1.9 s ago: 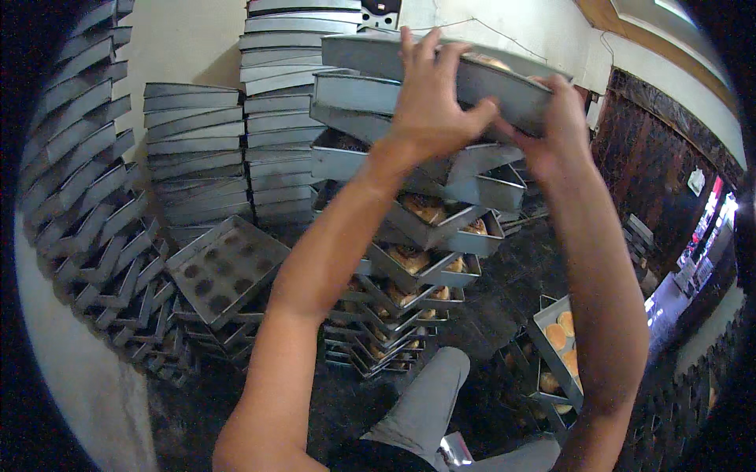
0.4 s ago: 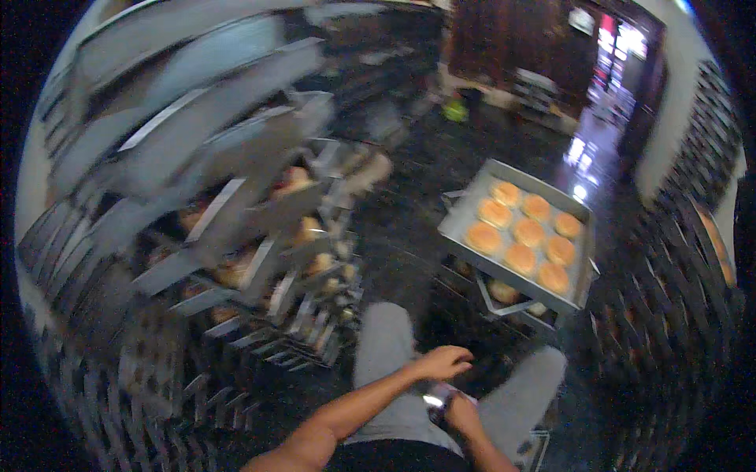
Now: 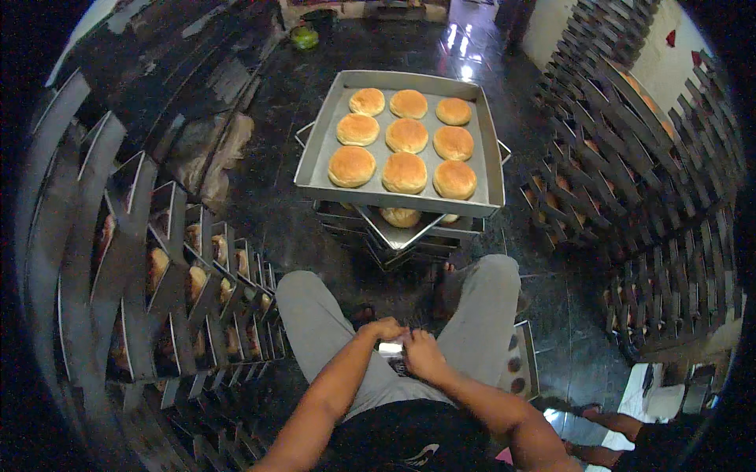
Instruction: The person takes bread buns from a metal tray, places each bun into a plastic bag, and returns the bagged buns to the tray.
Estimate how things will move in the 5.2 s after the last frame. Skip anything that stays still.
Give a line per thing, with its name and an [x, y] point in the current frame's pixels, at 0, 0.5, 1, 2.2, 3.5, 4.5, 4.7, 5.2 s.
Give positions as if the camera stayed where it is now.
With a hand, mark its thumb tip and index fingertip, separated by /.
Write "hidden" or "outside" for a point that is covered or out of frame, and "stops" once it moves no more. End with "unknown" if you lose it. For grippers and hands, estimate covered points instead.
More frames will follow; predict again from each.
round bread bun: [454, 111] [454, 111] [454, 111] [426, 325] [452, 321] [462, 350] [470, 336] [478, 307]
clear plastic bag with logo: [392, 352] [431, 300] [394, 297] [407, 326] [449, 333] [461, 352] [467, 340] [474, 303]
left hand: [416, 332]/[402, 336] [408, 297]/[415, 292] [356, 273]/[364, 282] [372, 302]/[375, 303] [423, 305]/[458, 308] [442, 316]/[443, 315] [435, 342]/[436, 340] [418, 305]/[412, 293]
right hand: [416, 353]/[414, 340] [449, 298]/[458, 295] [434, 189]/[439, 178] [443, 334]/[443, 317] [476, 339]/[476, 331] [506, 330]/[506, 335] [495, 359]/[495, 364] [486, 312]/[496, 283]

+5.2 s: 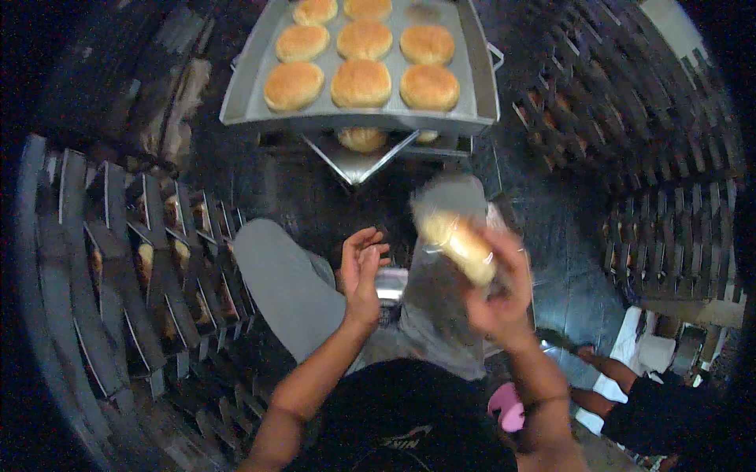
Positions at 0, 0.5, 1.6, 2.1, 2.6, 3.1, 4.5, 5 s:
round bread bun: [461, 245] [423, 5] stops
round bread bun: [426, 45] [426, 45] [426, 46] [441, 40] [431, 247] [368, 305] [463, 275] [451, 304]
clear plastic bag with logo: [456, 238] [425, 3] stops
clear plastic bag with logo: hidden [378, 296] [359, 224] [337, 239] [345, 249] [310, 234] [462, 271] [451, 305]
left hand: [383, 252]/[377, 234] [393, 265]/[386, 268] [315, 222]/[325, 225] [290, 241]/[308, 244] [294, 252]/[310, 264] [333, 328]/[335, 215] [449, 265]/[448, 256] [420, 296]/[415, 297]
right hand: [470, 264]/[481, 228] [386, 296]/[384, 284] [410, 36]/[418, 25] [432, 59]/[449, 18] [440, 272]/[438, 238] [384, 344]/[367, 314] [489, 277]/[492, 267] [480, 322]/[482, 322]

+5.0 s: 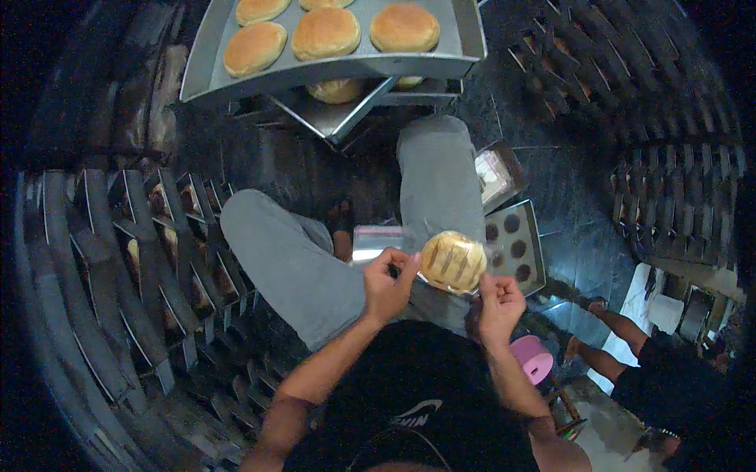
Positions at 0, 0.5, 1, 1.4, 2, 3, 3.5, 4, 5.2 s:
round bread bun: [451, 262] [430, 4] outside stops
round bread bun: [404, 29] [404, 29] [404, 29] [404, 29] [408, 38] [397, 228] [353, 224] [354, 204] [370, 185]
clear plastic bag with logo: [451, 263] [429, 2] outside stops
clear plastic bag with logo: hidden hidden [373, 260] [391, 186] [334, 203] [348, 230] [334, 200] [352, 221] [374, 199]
left hand: [416, 255]/[411, 256] [395, 212]/[395, 196] [391, 224]/[382, 226] [353, 192]/[361, 184] [291, 198]/[307, 197] [299, 218]/[312, 224] [356, 264]/[334, 173] [316, 197]/[356, 181] [332, 178]/[373, 161]
right hand: [484, 280]/[486, 280] [457, 69]/[446, 8] [393, 256]/[390, 245] [421, 182]/[429, 179] [394, 26]/[418, 17] [416, 240]/[414, 212] [371, 278]/[353, 243] [356, 306]/[358, 291] [395, 349]/[394, 340]

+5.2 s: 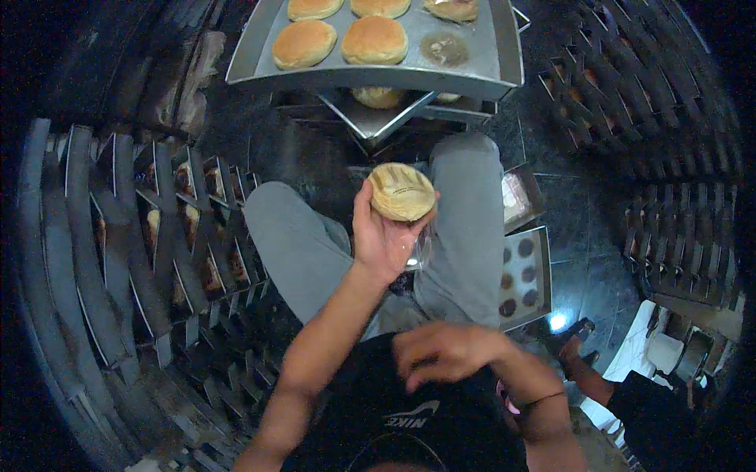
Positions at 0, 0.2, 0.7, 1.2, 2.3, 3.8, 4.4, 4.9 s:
round bread bun: [400, 192] [420, 194] [452, 229] [476, 240] [448, 41] stops
round bread bun: outside outside outside outside outside outside [431, 214] [421, 258]
clear plastic bag with logo: [402, 206] [416, 206] [448, 240] [475, 238] [449, 40] stops
clear plastic bag with logo: hidden hidden hidden hidden [407, 214] [372, 208] [372, 216] [380, 196]
left hand: [365, 181]/[406, 169] [377, 183]/[421, 171] [409, 213]/[447, 209] [440, 211]/[438, 209] [419, 225]/[410, 215] [318, 180]/[330, 181] [295, 197]/[309, 198] [354, 255]/[378, 185]
right hand: [406, 352]/[407, 344] [411, 279]/[419, 269] [487, 248]/[483, 236] [515, 233]/[512, 234] [426, 211]/[423, 191] outside [435, 221]/[455, 185] [428, 300]/[429, 265]

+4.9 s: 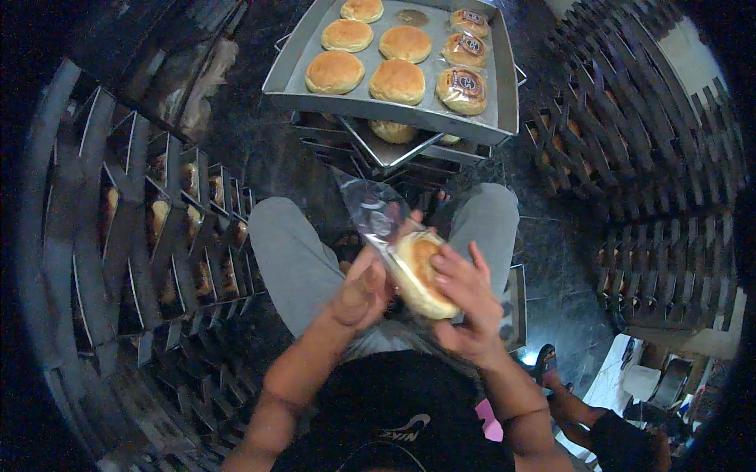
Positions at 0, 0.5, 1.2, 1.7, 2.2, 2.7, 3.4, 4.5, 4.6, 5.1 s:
round bread bun: [424, 274] [389, 228] [417, 249] [465, 264] [456, 301] [436, 23] [418, 16] stops
round bread bun: [361, 9] [361, 9] [361, 9] [361, 9] [361, 9] [361, 9] [361, 9] [375, 12] [374, 10] outside
clear plastic bag with logo: [380, 221] [377, 208] [410, 255] [460, 263] [452, 303] [435, 21] [418, 15] stops
clear plastic bag with logo: hidden hidden hidden hidden hidden hidden [396, 267] [367, 211] [367, 213] [347, 205]
left hand: [380, 257]/[395, 205] [398, 257]/[398, 196] [386, 229]/[436, 229] [460, 247]/[460, 237] [432, 280]/[425, 284] [421, 250]/[418, 237] [406, 230]/[403, 241] [332, 204]/[342, 207] [334, 207]/[343, 208] [311, 203]/[328, 203]
right hand: [432, 307]/[440, 274] [394, 271]/[404, 231] [449, 303]/[448, 291] [501, 268]/[505, 261] [483, 316]/[484, 311] [448, 87]/[456, 45] [425, 261]/[428, 257] [359, 11]/outside [359, 6]/outside outside

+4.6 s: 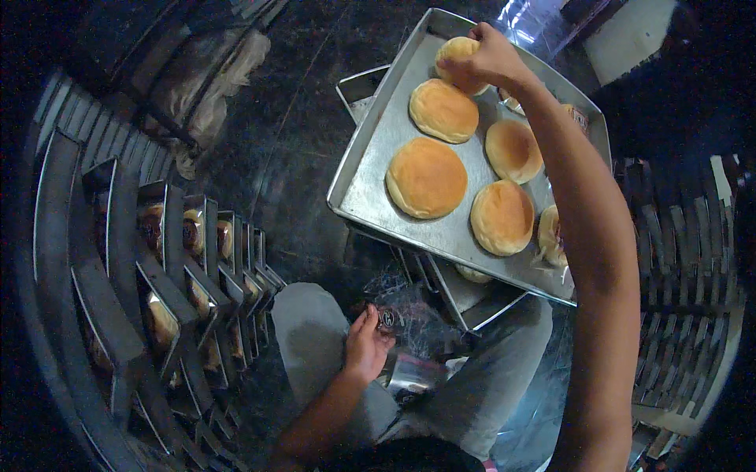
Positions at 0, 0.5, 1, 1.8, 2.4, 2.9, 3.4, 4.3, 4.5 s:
round bread bun: [463, 65] [584, 100] [470, 399] [433, 371] [506, 397] [514, 389] [519, 391] [469, 426] [498, 409]
clear plastic bag with logo: [408, 321] [388, 312] [432, 373] [417, 344] [497, 389] [503, 379] [511, 381] [475, 410] [493, 408]
left hand: [370, 307]/[380, 311] [348, 308]/[367, 309] [412, 373]/[406, 360] [417, 373]/[459, 348] [476, 391]/[480, 369] [491, 385]/[487, 381] [514, 403]/[510, 394] [474, 396]/[474, 392] [459, 408]/[456, 406]
right hand: [448, 56]/[470, 40] [617, 110]/[614, 97] [488, 413]/[477, 389] [428, 433]/[440, 423] [535, 405]/[539, 398] [546, 397]/[544, 396] [533, 408]/[530, 406] [529, 414]/[523, 417] [506, 429]/[505, 432]

